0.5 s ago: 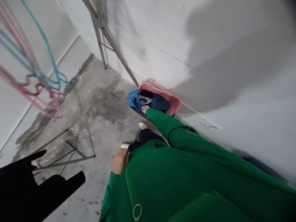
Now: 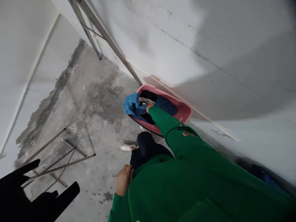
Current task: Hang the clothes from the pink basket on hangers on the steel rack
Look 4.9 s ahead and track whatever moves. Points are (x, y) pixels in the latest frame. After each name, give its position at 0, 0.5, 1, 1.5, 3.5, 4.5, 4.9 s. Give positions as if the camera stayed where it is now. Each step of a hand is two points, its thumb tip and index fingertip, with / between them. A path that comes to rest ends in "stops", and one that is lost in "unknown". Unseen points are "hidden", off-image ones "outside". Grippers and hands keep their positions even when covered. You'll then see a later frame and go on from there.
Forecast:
black top with white lace collar: (150, 110) (154, 112) (158, 179) outside (45, 215) outside outside
left hand: (131, 169)/(132, 167) (132, 165)/(134, 162) (147, 160)/(151, 148) outside outside outside outside

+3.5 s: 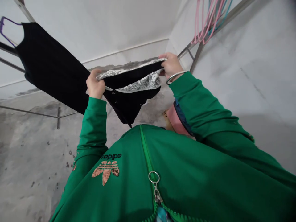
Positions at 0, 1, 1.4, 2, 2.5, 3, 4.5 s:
black top with white lace collar: (132, 89) (147, 89) (148, 98) (137, 103) (139, 99) (137, 93) (145, 99)
pink hanger: hidden hidden hidden outside outside (180, 84) (145, 77)
left hand: (102, 78)/(102, 73) (132, 83)/(126, 84) (131, 79)/(132, 83) (126, 84)/(127, 88) (128, 80)/(128, 85) (122, 74)/(124, 78) (129, 84)/(126, 86)
right hand: (159, 63)/(157, 58) (159, 61)/(151, 48) (169, 76)/(163, 70) (211, 3)/(205, 5) outside (190, 81)/(180, 81) (165, 89)/(164, 89)

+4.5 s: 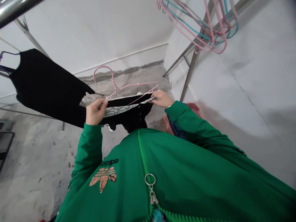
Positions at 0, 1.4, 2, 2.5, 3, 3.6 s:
black top with white lace collar: (127, 112) (128, 116) (128, 112) (137, 114) (122, 121) hidden
pink hanger: (123, 94) (115, 100) (126, 97) (132, 99) (105, 96) hidden
left hand: (106, 102)/(106, 102) (102, 103)/(104, 102) (109, 108)/(103, 99) (111, 105)/(111, 106) (92, 106)/(87, 101) (93, 139)/(96, 137)
right hand: (150, 101)/(150, 100) (154, 97)/(150, 88) (151, 92)/(147, 92) (158, 92)/(154, 92) (128, 106)/(126, 106) unknown

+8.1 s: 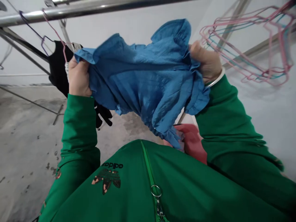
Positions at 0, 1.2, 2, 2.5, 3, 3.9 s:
blue ruffled shirt: (146, 80) (136, 98) (122, 100) (128, 100) (131, 104) (136, 111)
right hand: (190, 42)/(182, 64) (120, 60)/(128, 61) (144, 96)/(146, 96) (151, 76)/(152, 78) unknown

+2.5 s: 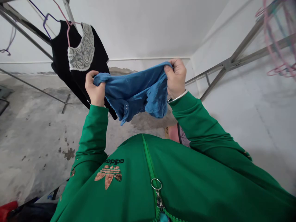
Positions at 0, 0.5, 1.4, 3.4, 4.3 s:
blue ruffled shirt: (136, 93) (139, 97) (145, 105) (168, 117) (151, 96)
left hand: (103, 82)/(98, 74) (127, 111)/(128, 104) (121, 97)/(125, 91) (173, 90)/(157, 99) (150, 62)/(148, 72)

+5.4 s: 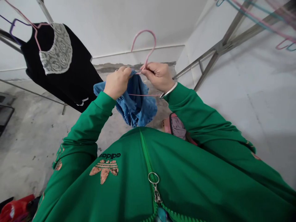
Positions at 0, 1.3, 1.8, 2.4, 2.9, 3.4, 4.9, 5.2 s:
blue ruffled shirt: (134, 102) (114, 109) (120, 105) (123, 103) (114, 107) (114, 103) (138, 98) (140, 94)
pink hanger: (143, 77) (134, 80) (114, 79) (129, 89) (127, 93) (110, 87) (133, 81) (141, 72)
left hand: (129, 75)/(130, 77) (105, 80)/(106, 83) (87, 87)/(89, 86) (103, 87)/(106, 88) (100, 88)/(103, 89) (91, 88)/(94, 90) (101, 91)/(103, 83) (106, 89)/(109, 84)
right hand: (142, 70)/(140, 70) (123, 114)/(121, 111) (148, 92)/(148, 90) (147, 99)/(152, 97) (136, 107)/(134, 107) (152, 89)/(148, 88) (159, 76)/(163, 79) (169, 70)/(168, 72)

